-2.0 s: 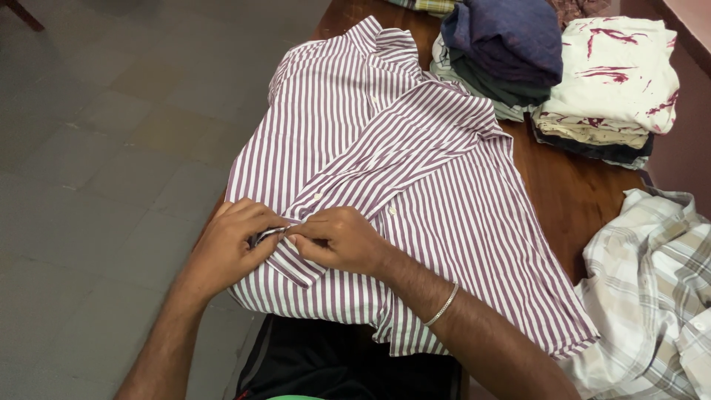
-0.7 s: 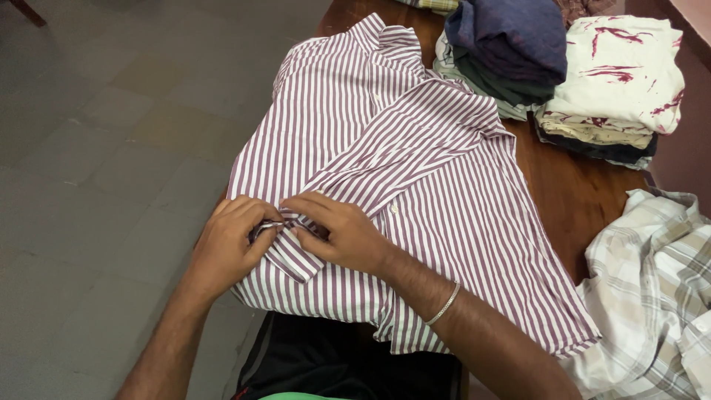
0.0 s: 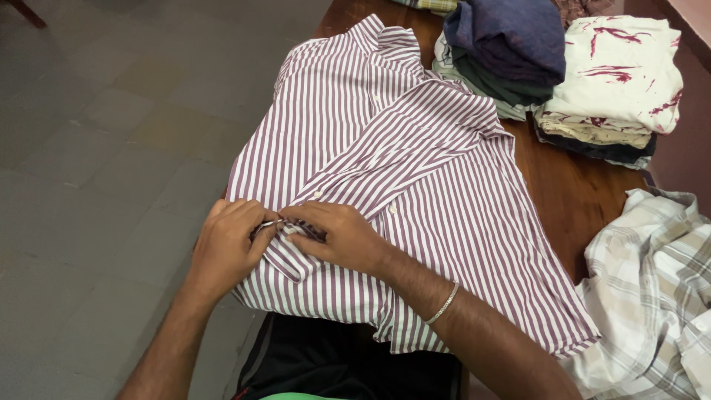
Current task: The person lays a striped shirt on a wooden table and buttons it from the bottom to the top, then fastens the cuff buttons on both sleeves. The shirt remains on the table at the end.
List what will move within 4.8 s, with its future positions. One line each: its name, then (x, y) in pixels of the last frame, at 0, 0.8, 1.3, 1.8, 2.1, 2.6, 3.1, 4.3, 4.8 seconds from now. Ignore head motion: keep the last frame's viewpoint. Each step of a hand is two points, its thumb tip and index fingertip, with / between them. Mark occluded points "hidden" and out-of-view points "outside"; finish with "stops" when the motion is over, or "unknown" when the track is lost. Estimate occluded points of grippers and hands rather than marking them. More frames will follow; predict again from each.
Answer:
purple and white striped shirt: (391, 193) (392, 195) (392, 195) (393, 194) (393, 194) (392, 191) (390, 186) (396, 171) (388, 184)
left hand: (274, 227)/(271, 225) (273, 234)/(275, 227) (279, 234)/(270, 230) (274, 233)/(276, 226) (281, 241)/(280, 233) (205, 163)/(211, 173) (224, 144)/(247, 155) unknown
right hand: (291, 240)/(281, 215) (298, 236)/(285, 218) (300, 235)/(289, 225) (301, 239)/(294, 235) (302, 241)/(294, 238) (301, 239)/(292, 238) (303, 244)/(295, 243) (316, 248)/(308, 246) (335, 202)/(331, 187)

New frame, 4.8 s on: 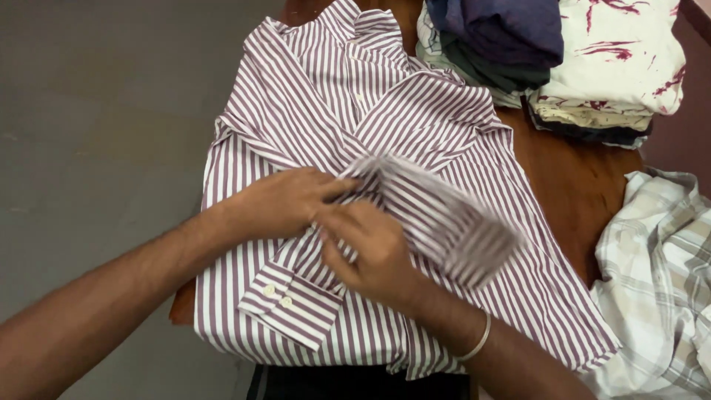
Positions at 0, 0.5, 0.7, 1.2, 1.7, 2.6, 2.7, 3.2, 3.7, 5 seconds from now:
purple and white striped shirt: (383, 200) (381, 214) (382, 211) (374, 206) (368, 207) (375, 206) (373, 206) (371, 203) stops
left hand: (328, 218)/(348, 208) (267, 174)/(277, 157) (250, 148)/(258, 140) (225, 149)/(242, 120) (213, 145)/(233, 109) (509, 283)/(504, 268) (515, 277)/(503, 267) (516, 270)/(516, 259) (506, 270)/(506, 265) (504, 265)/(501, 265)
right hand: (325, 236)/(320, 220) (440, 243)/(435, 206) (509, 213)/(515, 189) (462, 245)/(467, 221) (477, 241)/(475, 214) (546, 301)/(565, 273) (536, 306)/(558, 277) (522, 294)/(564, 261) (513, 300)/(559, 255) (517, 287)/(544, 267)

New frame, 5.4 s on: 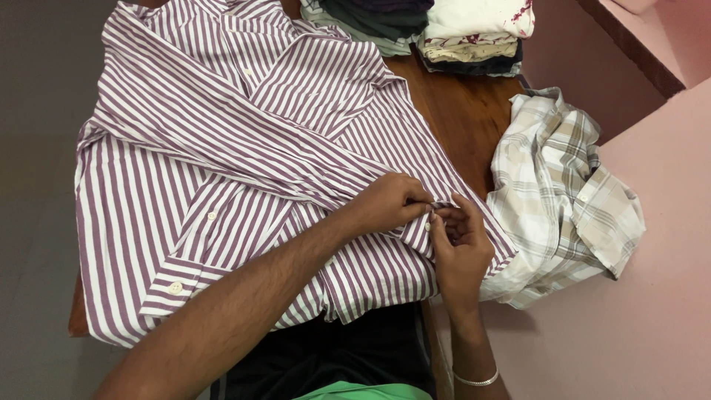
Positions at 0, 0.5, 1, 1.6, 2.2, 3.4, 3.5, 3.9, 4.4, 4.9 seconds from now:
purple and white striped shirt: (290, 178) (289, 179) (291, 178) (292, 177) (294, 182) (297, 185) (297, 193) (300, 197) (297, 190) (247, 198)
left hand: (428, 210)/(429, 206) (423, 216)/(429, 212) (432, 212)/(431, 209) (431, 203)/(428, 207) (433, 204)/(432, 189) (450, 268)/(427, 271) (451, 285)/(430, 288) (445, 325)/(426, 309) (403, 305)/(400, 297) (185, 338)/(199, 296)
right hand: (435, 218)/(454, 193) (436, 221)/(464, 183) (438, 219)/(452, 195) (441, 215)/(444, 205) (485, 220)/(489, 205) (452, 85)/(437, 100) (429, 77)/(419, 91) (374, 71)/(377, 74) outside/(358, 2) outside

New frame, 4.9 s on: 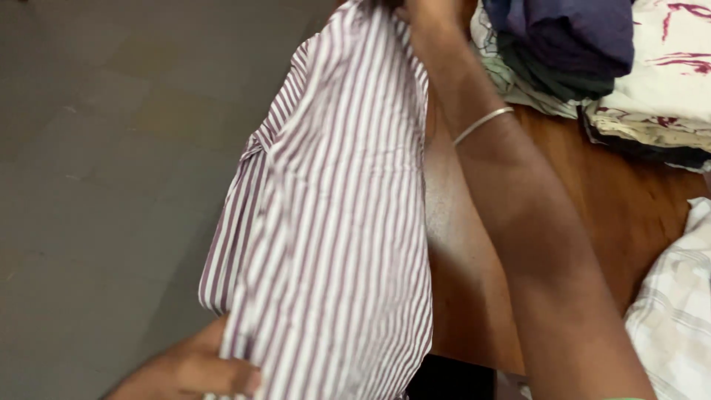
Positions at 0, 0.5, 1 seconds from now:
purple and white striped shirt: (339, 228) (322, 219) (348, 237)
left hand: (247, 374)/(268, 315) (218, 340)/(208, 305) (206, 333)/(210, 323)
right hand: outside (340, 86)/(347, 65) (413, 133)/(426, 111)

